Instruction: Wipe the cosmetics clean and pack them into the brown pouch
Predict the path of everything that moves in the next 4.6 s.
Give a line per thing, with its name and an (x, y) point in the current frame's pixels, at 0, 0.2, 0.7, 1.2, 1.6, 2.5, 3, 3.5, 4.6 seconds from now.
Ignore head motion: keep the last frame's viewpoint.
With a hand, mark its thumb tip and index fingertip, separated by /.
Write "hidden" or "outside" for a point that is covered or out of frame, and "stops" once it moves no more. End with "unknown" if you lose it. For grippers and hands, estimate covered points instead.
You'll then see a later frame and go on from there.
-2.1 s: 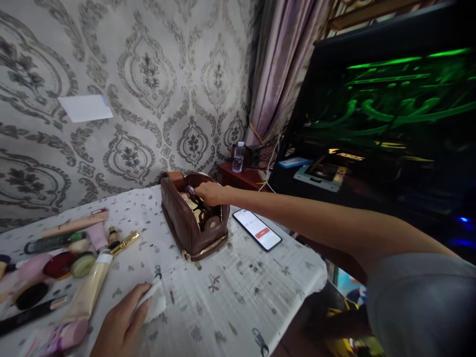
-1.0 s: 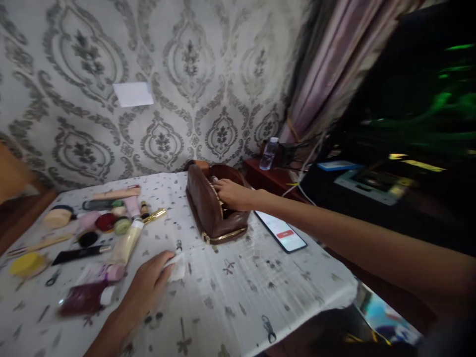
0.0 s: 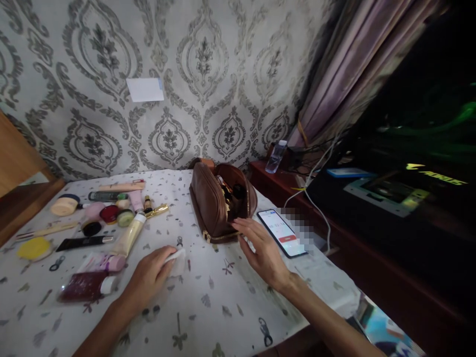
white wipe: (177, 257) (175, 260) (175, 261) (135, 241) (79, 275) (151, 251) (161, 243) (146, 240) (168, 239)
dark red bottle with white cap: (86, 287) (86, 287) (86, 287) (86, 287) (90, 287) (160, 255) (164, 251) (160, 246) (170, 249)
left hand: (173, 258)/(177, 257) (172, 258)/(177, 256) (170, 258)/(176, 257) (127, 243)/(135, 236) (84, 296)/(81, 268) (158, 268)/(154, 244) (161, 257)/(166, 235) (157, 250)/(150, 232) (168, 258)/(166, 232)
right hand: (239, 235)/(228, 226) (239, 233)/(230, 225) (216, 236)/(207, 234) (165, 253)/(159, 254) (160, 264)/(153, 267) (163, 258)/(169, 252) (167, 254)/(174, 249) (169, 254)/(167, 244) (172, 250)/(175, 244)

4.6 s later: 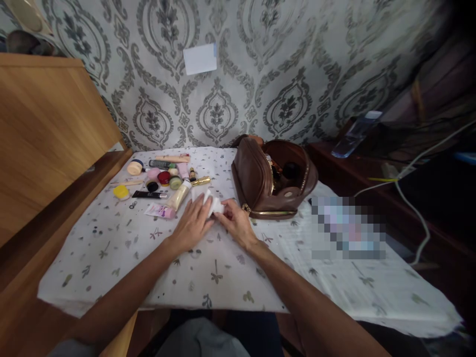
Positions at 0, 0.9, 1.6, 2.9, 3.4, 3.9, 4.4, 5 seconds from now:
white wipe: (213, 203) (203, 199) (204, 200) hidden (226, 200) (283, 212) (280, 216) (279, 213)
dark red bottle with white cap: (213, 213) (213, 207) (216, 210) (216, 208) (247, 183) (299, 165) (295, 174) hidden
left hand: (212, 218)/(212, 198) (205, 210)/(201, 192) (207, 213)/(204, 194) unknown
right hand: (216, 213)/(218, 209) (218, 208)/(222, 205) (223, 202)/(228, 211) (218, 207)/(221, 207) (260, 186)/(255, 171) (299, 166)/(303, 162) (294, 174)/(291, 167) (287, 183)/(291, 185)

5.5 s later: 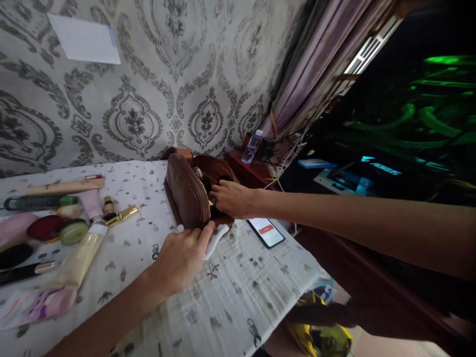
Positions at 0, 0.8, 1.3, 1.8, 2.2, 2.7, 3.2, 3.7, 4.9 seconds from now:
white wipe: (216, 238) (166, 284) (69, 265) (97, 253) (110, 278) (122, 268) (96, 260) (59, 267) (84, 273)
cream tube with white cap: (82, 257) (82, 257) (96, 264) (109, 271) (120, 276) (128, 274) (117, 269) (107, 255) (116, 253)
left hand: (197, 246)/(212, 224) (161, 297)/(168, 275) (41, 276)/(55, 270) (91, 270)/(87, 262) (98, 294)/(112, 267) (128, 279)/(126, 270) (108, 268)/(104, 264) (58, 249)/(74, 246) (83, 257)/(86, 261)
right hand: (217, 216)/(223, 209) (203, 266)/(210, 274) (102, 300)/(104, 312) (116, 285)/(116, 271) (124, 267)/(129, 252) (126, 280)/(130, 269) (122, 276)/(131, 257) (116, 288)/(132, 263) (111, 298)/(122, 276)

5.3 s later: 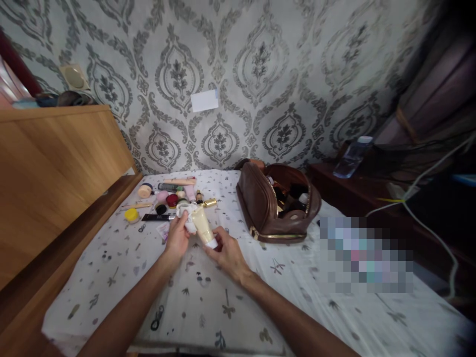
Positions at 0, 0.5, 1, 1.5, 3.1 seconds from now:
white wipe: (187, 216) (183, 220) (184, 222) (202, 223) (201, 215)
cream tube with white cap: (203, 227) (201, 230) (201, 223) (212, 222) (207, 222)
left hand: (189, 209)/(188, 213) (190, 216)/(188, 214) (191, 212)/(189, 218) (216, 235)/(211, 234) (204, 213)/(200, 216)
right hand: (205, 247)/(209, 239) (209, 242)/(209, 231) (207, 237)/(213, 237) (211, 231)/(210, 239) (216, 230)/(211, 218)

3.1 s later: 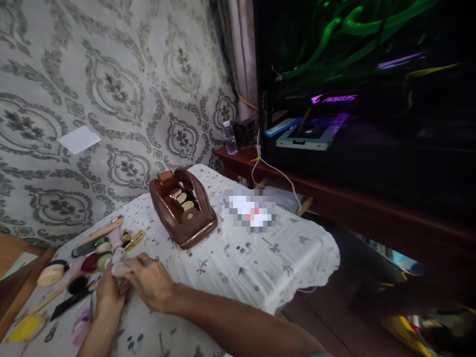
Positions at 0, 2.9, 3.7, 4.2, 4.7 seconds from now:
white wipe: (118, 264) (153, 203) (130, 218) (116, 261) (118, 277)
left hand: (120, 259)/(117, 266) (152, 211)/(149, 223) (139, 220)/(138, 236) (121, 252)/(118, 266) (122, 271)/(119, 284)

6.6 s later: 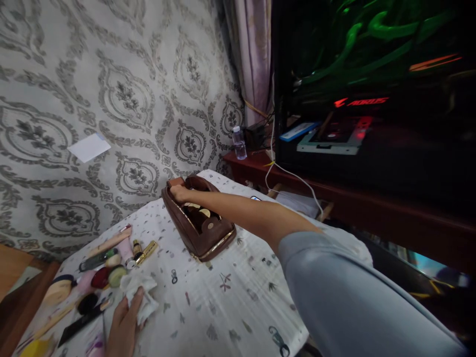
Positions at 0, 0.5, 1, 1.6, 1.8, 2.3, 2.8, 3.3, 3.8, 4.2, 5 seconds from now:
white wipe: (140, 295) (135, 295) (138, 307) (55, 295) (10, 297) (63, 290) (125, 282) (133, 290) (148, 290) (146, 288) (138, 297)
round beige compact with dark blue lid: (59, 290) (59, 290) (59, 290) (59, 290) (59, 291) (105, 280) (155, 269) (167, 269) (176, 275) (170, 275) (165, 283)
left hand: (144, 289)/(142, 298) (139, 286)/(139, 290) (132, 294)/(134, 300) (51, 300)/(56, 293) (37, 290)/(31, 293) unknown

